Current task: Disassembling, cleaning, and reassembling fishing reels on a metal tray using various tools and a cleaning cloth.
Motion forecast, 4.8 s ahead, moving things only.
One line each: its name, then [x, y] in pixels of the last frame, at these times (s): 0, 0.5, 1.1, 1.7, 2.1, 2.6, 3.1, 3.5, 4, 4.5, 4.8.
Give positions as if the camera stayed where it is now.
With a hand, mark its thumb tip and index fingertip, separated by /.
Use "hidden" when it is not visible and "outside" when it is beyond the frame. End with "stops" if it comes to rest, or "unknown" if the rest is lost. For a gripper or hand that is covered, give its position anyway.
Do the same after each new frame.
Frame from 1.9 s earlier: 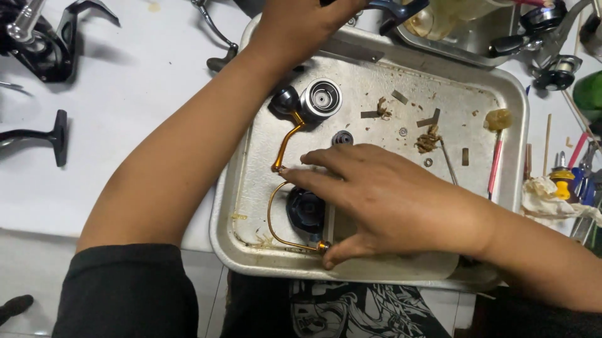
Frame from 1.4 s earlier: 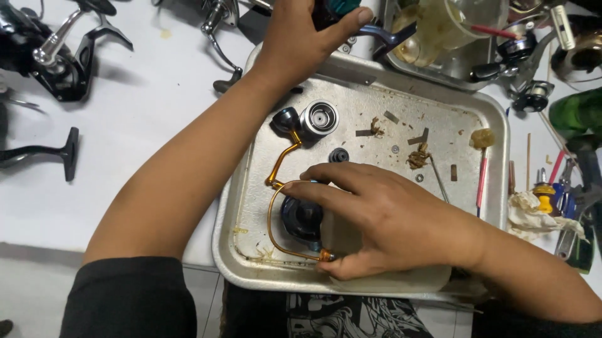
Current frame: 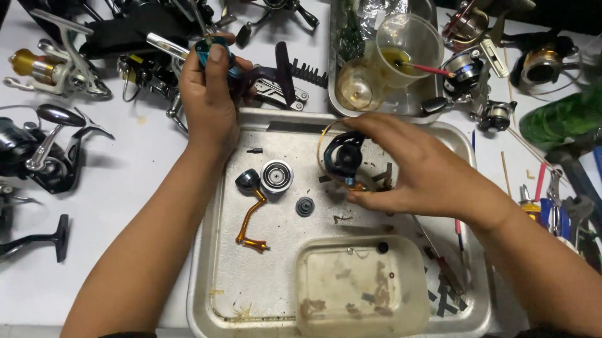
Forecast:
blue and teal reel body: [226, 70] [211, 96] [210, 112] [205, 102] [201, 93] [200, 96] [209, 90] [227, 96] [340, 144] [337, 160] [336, 161]
reel rotor with gold bail wire: [344, 157] [304, 164] [310, 171] [310, 171] [310, 171] [310, 171] [310, 171] [318, 171] [488, 123] [445, 153] [401, 159]
left hand: [217, 49]/[230, 43] [196, 74]/[219, 73] [192, 89]/[221, 86] [180, 79]/[217, 76] [177, 68]/[222, 68] [177, 68]/[220, 69] [182, 69]/[219, 71] [218, 77]/[234, 71] [366, 160]/[359, 133] [359, 179]/[354, 151] [359, 181]/[356, 154]
right hand: [353, 200]/[347, 122] [304, 168]/[289, 117] [285, 108]/[278, 105] [274, 111]/[273, 98] [252, 135]/[259, 123] [256, 146]/[247, 119] [324, 203]/[299, 115] [323, 213]/[304, 139] [504, 180]/[551, 98] [470, 226]/[528, 130] [426, 225]/[454, 130]

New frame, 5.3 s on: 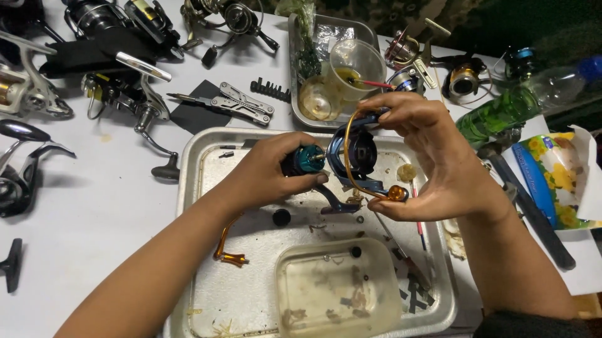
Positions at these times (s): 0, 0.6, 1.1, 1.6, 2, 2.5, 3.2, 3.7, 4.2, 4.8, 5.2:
blue and teal reel body: [303, 164] [312, 166] [324, 173] [321, 172] [319, 169] [321, 171] [307, 168] [309, 179] [301, 179] [298, 172] [298, 169]
reel rotor with gold bail wire: [356, 156] [449, 108] [428, 118] [410, 131] [401, 134] [349, 162] [331, 165] [333, 172] [325, 174] [313, 163] [310, 159]
left hand: [325, 181]/[323, 154] [336, 183]/[330, 155] [350, 184]/[336, 169] [342, 180]/[330, 172] [345, 178]/[333, 165] [345, 200]/[348, 149] [327, 193]/[324, 133] [337, 214]/[331, 140] [327, 209]/[323, 148] [323, 193]/[308, 143] [319, 192]/[309, 143]
right hand: [379, 206]/[385, 123] [536, 95]/[448, 80] [492, 95]/[414, 78] [474, 109]/[407, 132] [460, 140]/[408, 130] [377, 217]/[375, 121] [347, 221]/[345, 139] [349, 191]/[344, 151] [328, 195]/[335, 152] [337, 189]/[344, 134] [348, 161]/[348, 147]

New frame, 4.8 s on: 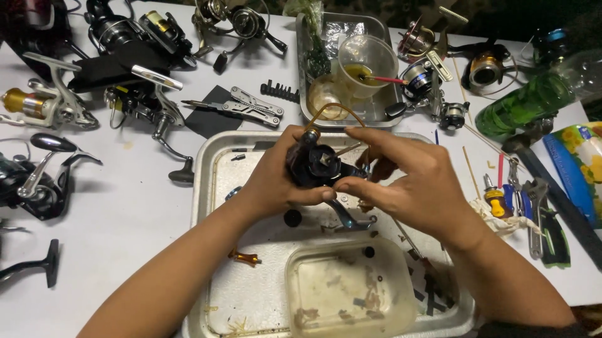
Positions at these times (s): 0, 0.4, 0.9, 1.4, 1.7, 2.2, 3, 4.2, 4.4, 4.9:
blue and teal reel body: [306, 174] [305, 171] [305, 174] [305, 174] [306, 171] [295, 151] [291, 147] [311, 176] stops
reel rotor with gold bail wire: [322, 163] [319, 160] [320, 164] [320, 164] [321, 159] [314, 141] [306, 136] [329, 166] stops
small silver nut: [337, 258] [337, 258] [337, 258] [337, 258] [337, 258] [337, 258] hidden [392, 149] [383, 150] [355, 169]
left hand: [330, 194]/[315, 144] [326, 193]/[316, 144] [330, 200]/[322, 148] [332, 200]/[322, 148] [334, 195]/[323, 144] [325, 163]/[302, 126] [316, 158]/[294, 123] [336, 198]/[330, 150] [334, 199]/[329, 151] [336, 201]/[333, 154]
right hand: [342, 191]/[349, 135] [352, 162]/[351, 148] [332, 170]/[332, 158] [338, 170]/[334, 161] [340, 166]/[334, 156] [473, 153]/[458, 123] [341, 274]/[330, 263] [394, 159]/[391, 141] [385, 159]/[384, 140] [360, 174]/[355, 159]

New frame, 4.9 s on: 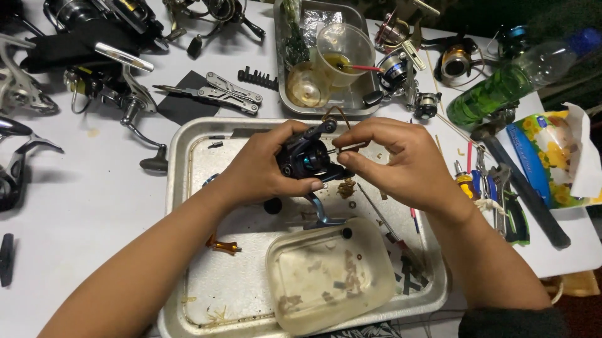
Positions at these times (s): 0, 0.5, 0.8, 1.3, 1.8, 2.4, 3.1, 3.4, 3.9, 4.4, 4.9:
reel rotor with gold bail wire: [311, 154] [312, 159] [313, 160] [313, 161] [315, 163] [315, 163] [317, 164] stops
small silver nut: [338, 151] [326, 160] [326, 161] [326, 163] [325, 164] hidden hidden hidden hidden hidden hidden
left hand: [319, 185]/[315, 138] [322, 189]/[318, 139] [320, 190]/[315, 142] [319, 193]/[316, 144] [318, 197]/[315, 148] [319, 196]/[316, 148] [320, 197]/[317, 149] stops
right hand: [342, 156]/[337, 141] [331, 161]/[327, 155] [331, 161]/[327, 154] [330, 162]/[328, 157] [324, 170]/[333, 157] [329, 171]/[330, 156] [328, 170]/[332, 158] [329, 169]/[330, 160] [333, 173]/[340, 156] stops

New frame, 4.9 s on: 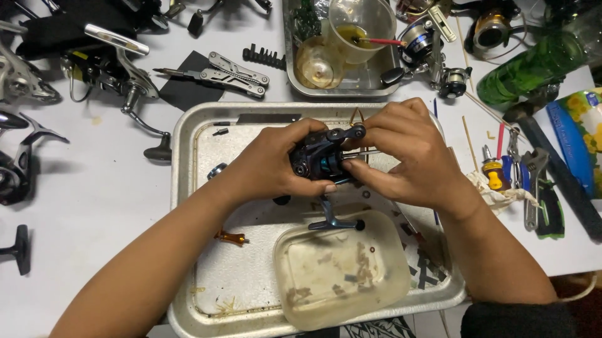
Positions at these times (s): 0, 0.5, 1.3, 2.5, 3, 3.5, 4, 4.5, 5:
right hand: [343, 160]/[350, 144] [344, 161]/[350, 149] [343, 159]/[358, 153] [342, 163]/[358, 150] [341, 160]/[354, 156] [345, 163]/[352, 152] [339, 158]/[347, 152] [338, 156]/[345, 149] [335, 157]/[349, 152]

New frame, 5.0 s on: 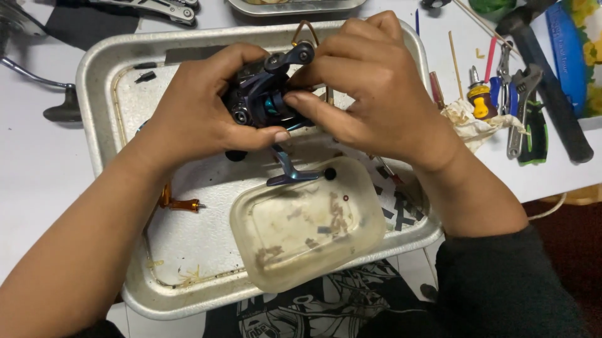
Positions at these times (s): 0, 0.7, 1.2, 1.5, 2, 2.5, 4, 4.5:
blue and teal reel body: [249, 105] [252, 104] [251, 105] [252, 106] [253, 105] [254, 106] [257, 104] [229, 67]
reel rotor with gold bail wire: [274, 92] [277, 92] [275, 93] [277, 94] [277, 93] [280, 96] [280, 98] [251, 53]
left hand: [284, 136]/[271, 71] [286, 137]/[275, 70] [286, 136]/[274, 72] [287, 138]/[274, 76] [288, 138]/[274, 75] [287, 140]/[275, 76] [290, 139]/[281, 68] [278, 103]/[232, 18]
right hand: [284, 93]/[303, 86] [290, 98]/[311, 84] [290, 95]/[312, 83] [292, 94]/[303, 84] [296, 90]/[314, 87] [299, 94]/[309, 85] [291, 101]/[299, 83] [419, 33]/outside

